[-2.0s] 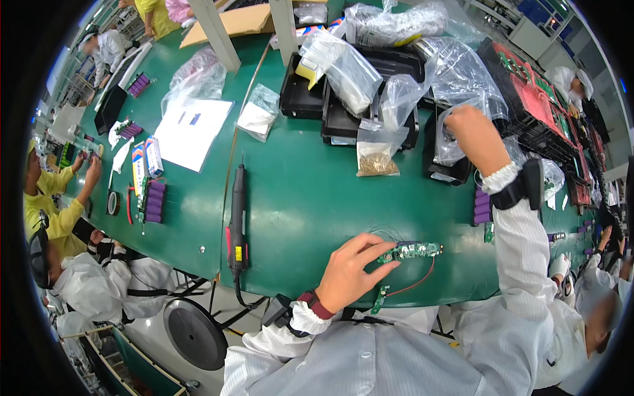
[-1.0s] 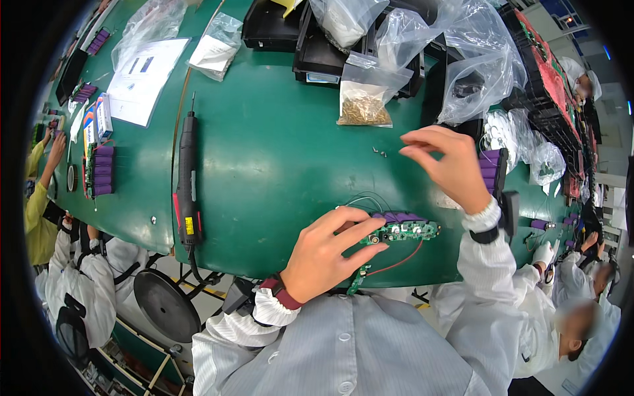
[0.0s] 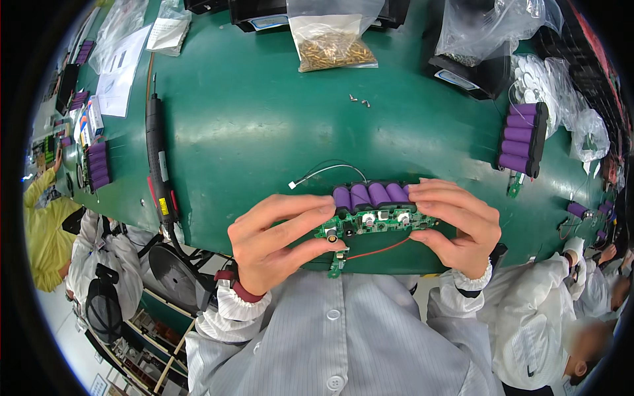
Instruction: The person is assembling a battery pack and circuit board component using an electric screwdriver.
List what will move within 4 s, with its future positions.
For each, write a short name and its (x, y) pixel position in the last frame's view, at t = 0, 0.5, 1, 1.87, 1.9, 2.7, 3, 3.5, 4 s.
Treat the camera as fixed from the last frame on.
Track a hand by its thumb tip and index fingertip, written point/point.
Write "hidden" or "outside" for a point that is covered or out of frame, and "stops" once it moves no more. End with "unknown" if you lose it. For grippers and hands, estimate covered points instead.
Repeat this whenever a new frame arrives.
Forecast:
black and red electric screwdriver: (158, 163) (158, 163) (158, 163) (158, 163) (158, 163) (158, 163) (158, 163) (177, 152) (159, 285)
small silver screw: (366, 103) (366, 103) (366, 103) (369, 104) (370, 107) (311, 313) hidden hidden hidden
left hand: (337, 243)/(331, 207) (341, 233)/(335, 196) (346, 228)/(343, 195) (357, 231)/(350, 197) (357, 233)/(348, 197) (315, 310)/(320, 306) (184, 239)/(181, 235) (192, 231)/(192, 226) (148, 256)/(151, 250)
right hand: (406, 235)/(418, 205) (415, 224)/(428, 194) (422, 226)/(434, 191) (389, 108)/(391, 98) (392, 107)/(394, 97) (337, 318)/(338, 312) (274, 335)/(261, 324) (184, 177)/(167, 174) (171, 289)/(161, 309)

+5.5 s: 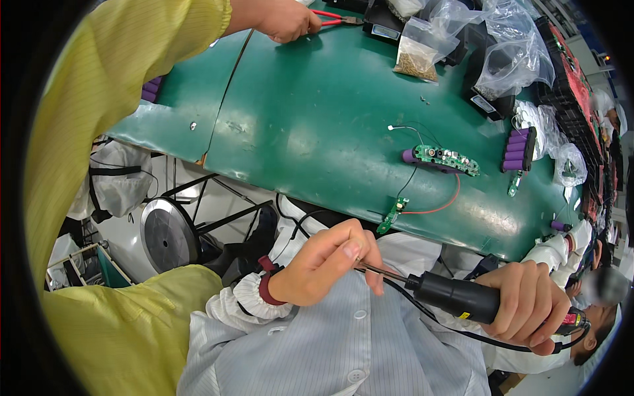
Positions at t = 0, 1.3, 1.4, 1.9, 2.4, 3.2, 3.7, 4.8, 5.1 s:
black and red electric screwdriver: (490, 305) (490, 280) (497, 277) (518, 242) (504, 212) (502, 206) (503, 200) (544, 228) (543, 214)
small silver screw: (357, 268) (372, 237) (386, 222) (420, 167) (424, 167) (423, 161) hidden hidden hidden
small silver screw: hidden hidden hidden hidden hidden hidden hidden (415, 79) (421, 98)
left hand: (353, 245)/(353, 265) (367, 239)/(365, 230) (373, 220)/(376, 211) (401, 172)/(412, 157) (410, 171)/(409, 159) (410, 181)/(417, 149) (416, 186)/(423, 156) (384, 124)/(390, 110) (413, 105)/(419, 99)
right hand: (545, 355)/(533, 336) (559, 330)/(545, 315) (562, 333)/(554, 319) (578, 305)/(579, 279) (587, 258)/(572, 239) (587, 238)/(573, 229) (590, 247)/(559, 216) (605, 291)/(608, 272) (612, 283)/(613, 250)

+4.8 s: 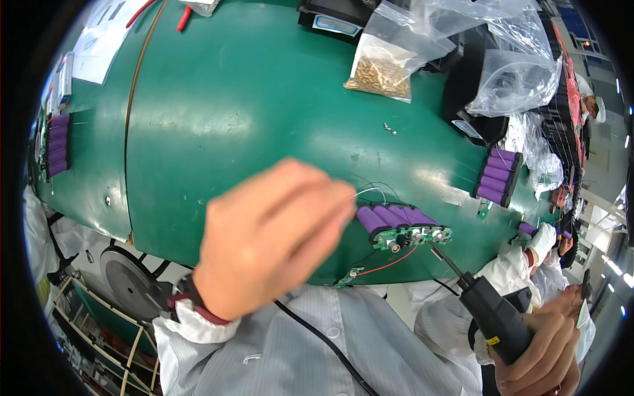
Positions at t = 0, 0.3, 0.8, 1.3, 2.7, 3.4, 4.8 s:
black and red electric screwdriver: (507, 335) (511, 313) (500, 317) (471, 353) (465, 340) (461, 335) (473, 326)
small silver screw: (386, 126) (388, 127) (380, 189) (356, 311) (380, 259) (385, 251) hidden
left hand: (334, 206)/(343, 189) (375, 130)/(384, 123) (354, 151)/(357, 143) (345, 303)/(345, 290) (371, 259)/(356, 256) (372, 253)/(356, 251) (375, 254)/(394, 225)
right hand: outside outside/(550, 388) (528, 388)/(539, 369) outside outside outside outside

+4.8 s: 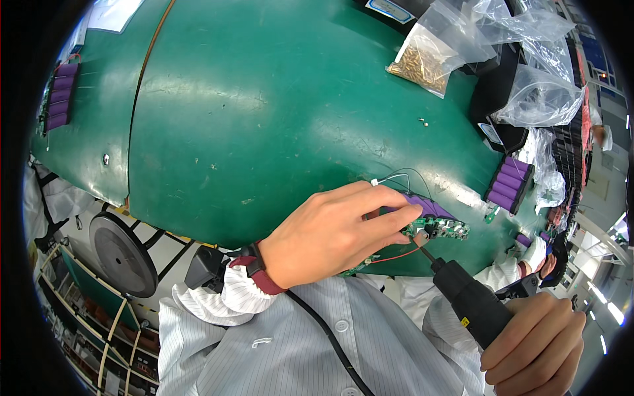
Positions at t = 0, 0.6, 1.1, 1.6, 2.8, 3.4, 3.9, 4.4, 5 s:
purple battery pack with green circuit board: (430, 219) (423, 215) (434, 218) (434, 218) (416, 194) (426, 223) (426, 223) (435, 226) (435, 226)
black and red electric screwdriver: (487, 321) (508, 325) (254, 304) (159, 127) (203, 99) stops
clear zip bag of brass standoffs: (429, 55) (429, 55) (429, 55) (429, 55) (429, 55) (429, 55) (429, 55) (435, 50) (457, 124)
left hand: (393, 243)/(417, 214) (403, 236)/(421, 203) (182, 252)/(251, 223) (144, 83)/(167, 91) (372, 128)/(376, 79) (393, 219)/(419, 204) (392, 219)/(415, 204) (406, 145)/(406, 131) (439, 137)/(441, 98)
right hand: outside outside (247, 328)/(231, 314) (459, 227)/(486, 218) (410, 205)/(421, 182) (423, 226)/(444, 213) (421, 240)/(445, 215) (454, 57)/(457, 34) (500, 148)/(502, 136)

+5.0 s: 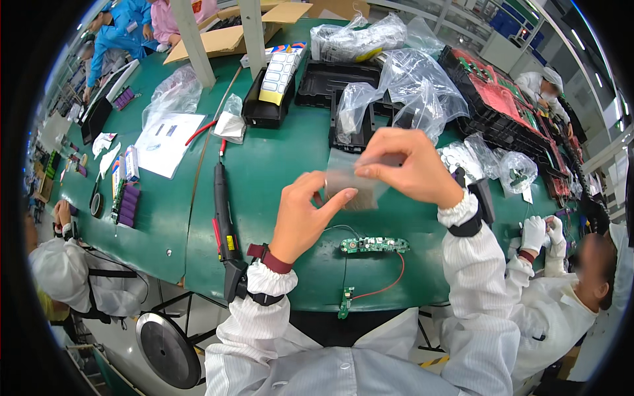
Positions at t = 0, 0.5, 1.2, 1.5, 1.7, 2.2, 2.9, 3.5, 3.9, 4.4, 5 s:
clear zip bag of brass standoffs: (353, 182) (375, 169) (370, 186) (368, 185) (370, 184) (380, 185) (380, 185) (393, 165) (363, 166) (355, 161) (356, 153)
left hand: (344, 194)/(335, 175) (336, 159)/(347, 157) (334, 176)/(348, 177) (333, 173)/(354, 177) (333, 174)/(352, 175) (342, 178)/(349, 181) (341, 172)/(347, 178) (343, 175)/(344, 179) (337, 173)/(341, 178) (342, 177)/(349, 184) (348, 179)/(355, 182)
right hand: (365, 174)/(364, 168) (377, 190)/(381, 169) (374, 197)/(375, 174) (371, 199)/(374, 177) (374, 198)/(377, 176) (384, 199)/(389, 181) (387, 200)/(389, 184) (382, 181)/(381, 162) (361, 171)/(365, 164) (369, 190)/(380, 161) (368, 183)/(368, 177)

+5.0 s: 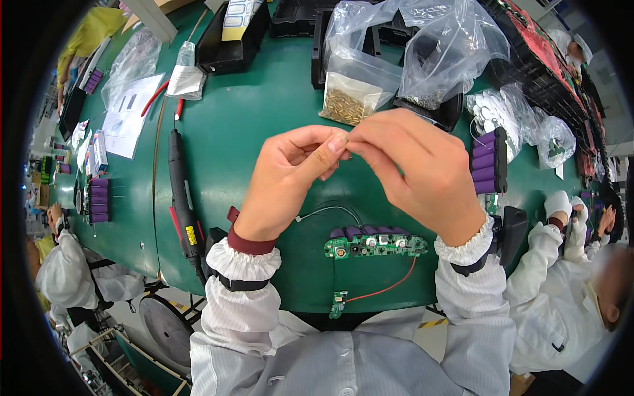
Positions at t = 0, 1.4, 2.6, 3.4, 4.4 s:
purple battery pack with green circuit board: (375, 243) (375, 243) (400, 246) (420, 243) hidden
small brass standoff: (348, 142) (430, 243) (430, 247) (431, 248) hidden
small brass standoff: hidden (337, 151) (306, 162) stops
left hand: (335, 140)/(347, 142) (326, 157)/(326, 151) (385, 265)/(397, 238) (385, 262)/(394, 243) (393, 263)/(387, 253)
right hand: (366, 147)/(366, 139) (449, 248)/(436, 239) (437, 246)/(435, 237) (442, 257)/(439, 240) (452, 260)/(444, 246)

